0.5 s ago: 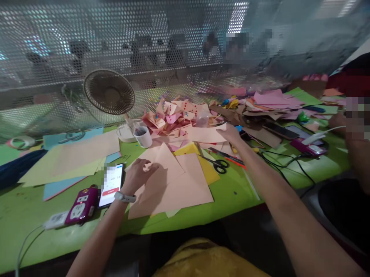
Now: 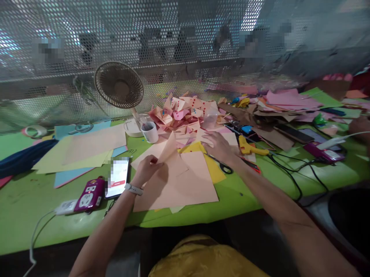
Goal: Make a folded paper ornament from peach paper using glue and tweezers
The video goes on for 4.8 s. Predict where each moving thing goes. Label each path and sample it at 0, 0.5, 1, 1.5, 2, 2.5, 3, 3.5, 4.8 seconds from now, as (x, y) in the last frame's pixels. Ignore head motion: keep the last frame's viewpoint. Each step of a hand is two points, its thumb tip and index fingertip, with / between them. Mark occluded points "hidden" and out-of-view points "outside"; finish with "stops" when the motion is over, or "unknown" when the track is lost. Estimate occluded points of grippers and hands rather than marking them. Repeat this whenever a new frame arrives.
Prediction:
folded peach paper triangle: (166, 151) (177, 175) (180, 180) (175, 175) (174, 172) (174, 171) (175, 170) (175, 170) (170, 173)
left hand: (164, 163)/(158, 164) (171, 181)/(175, 181) (181, 195)/(180, 175) (170, 168)/(165, 156) (169, 160)/(166, 164) (168, 160)/(166, 164) (171, 162)/(168, 165) (171, 161)/(168, 165) (166, 164)/(169, 164)
right hand: (204, 142)/(201, 135) (189, 176)/(181, 175) (186, 196)/(181, 180) (187, 194)/(181, 180) (187, 193)/(181, 180) (187, 192)/(182, 179) (179, 156)/(180, 157) (178, 156)/(181, 162) (173, 175)/(167, 163)

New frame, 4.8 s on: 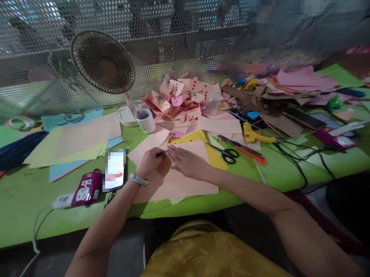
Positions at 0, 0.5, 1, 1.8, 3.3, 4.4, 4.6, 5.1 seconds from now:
folded peach paper triangle: (168, 165) (168, 166) (171, 164) (171, 166) (189, 170) (172, 175) (175, 173) (188, 171)
left hand: (164, 155)/(167, 155) (168, 152)/(166, 155) (169, 151)/(167, 155) (165, 157)/(168, 150) (179, 172)/(179, 157) (145, 181)/(151, 166) (161, 178)/(163, 164) (178, 175)/(182, 172)
right hand: (172, 167)/(165, 154) (177, 187)/(168, 172) (180, 198)/(173, 171) (183, 202)/(172, 175) (204, 194)/(199, 164) (188, 181)/(182, 170) (191, 173)/(186, 171) (197, 172)/(195, 169)

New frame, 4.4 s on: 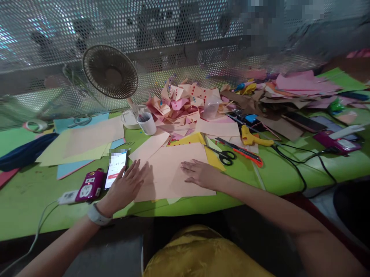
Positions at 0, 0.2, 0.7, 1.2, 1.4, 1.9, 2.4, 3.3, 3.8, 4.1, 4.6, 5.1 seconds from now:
folded peach paper triangle: (170, 175) (173, 174) (185, 171) (187, 168) (186, 168) (184, 168) (179, 168) (186, 167) (188, 168) (185, 167) stops
left hand: (144, 180)/(150, 166) (159, 177)/(161, 164) (176, 175)/(180, 173) (178, 171)/(185, 168) (178, 170)/(182, 168) (176, 168)/(175, 170) (168, 166)/(164, 171) (188, 190)/(187, 165) stops
right hand: (185, 181)/(180, 171) (189, 174)/(184, 172) (194, 173)/(192, 170) (192, 169)/(193, 169) (190, 169)/(192, 168) (190, 166)/(193, 166) (190, 165)/(193, 166) (192, 164)/(196, 166) (207, 161)/(212, 163) (188, 177)/(187, 162) (185, 185)/(184, 166) (186, 185)/(185, 167)

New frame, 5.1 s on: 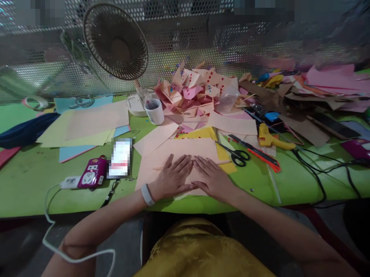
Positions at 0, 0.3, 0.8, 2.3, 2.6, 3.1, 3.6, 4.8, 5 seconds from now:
left hand: (194, 188)/(194, 163) (195, 187)/(194, 161) (197, 186)/(194, 161) (197, 187)/(196, 160) (197, 188)/(197, 162) (196, 187)/(196, 163) (196, 189)/(195, 165) (171, 177)/(166, 155) (184, 164)/(181, 162)
right hand: (193, 182)/(193, 163) (193, 182)/(192, 163) (193, 181)/(191, 163) (211, 181)/(211, 162) (213, 178)/(216, 161) (209, 182)/(213, 161) (193, 184)/(191, 161) unknown

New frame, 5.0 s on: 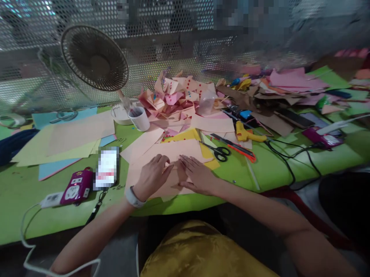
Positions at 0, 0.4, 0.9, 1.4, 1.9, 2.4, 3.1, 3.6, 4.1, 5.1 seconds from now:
folded peach paper triangle: (175, 165) (183, 167) (181, 165) (185, 165) (185, 165) (179, 167) (180, 167) (174, 169) (174, 167) (178, 165)
left hand: (170, 165)/(168, 164) (174, 166)/(169, 168) (176, 166)/(169, 168) (179, 166)/(170, 167) (179, 166)/(170, 166) (176, 166)/(161, 175) (181, 170)/(167, 175) (151, 177)/(135, 184) (152, 170)/(149, 169) (166, 169)/(168, 168)
right hand: (179, 184)/(178, 161) (195, 180)/(196, 159) (180, 167)/(189, 170) (193, 168)/(204, 167) (191, 165)/(201, 166) (179, 169)/(192, 169) (179, 169)/(192, 168) (179, 169)/(192, 169) (183, 168)/(190, 168) (184, 164)/(185, 163)

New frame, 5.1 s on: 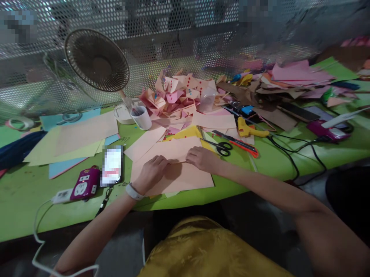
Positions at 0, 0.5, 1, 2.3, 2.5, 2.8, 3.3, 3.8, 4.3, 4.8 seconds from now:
left hand: (169, 166)/(170, 165) (181, 174)/(182, 156) (184, 178)/(182, 156) stops
right hand: (187, 161)/(188, 160) (185, 157)/(187, 158) (186, 160)/(189, 159) (182, 180)/(180, 158) stops

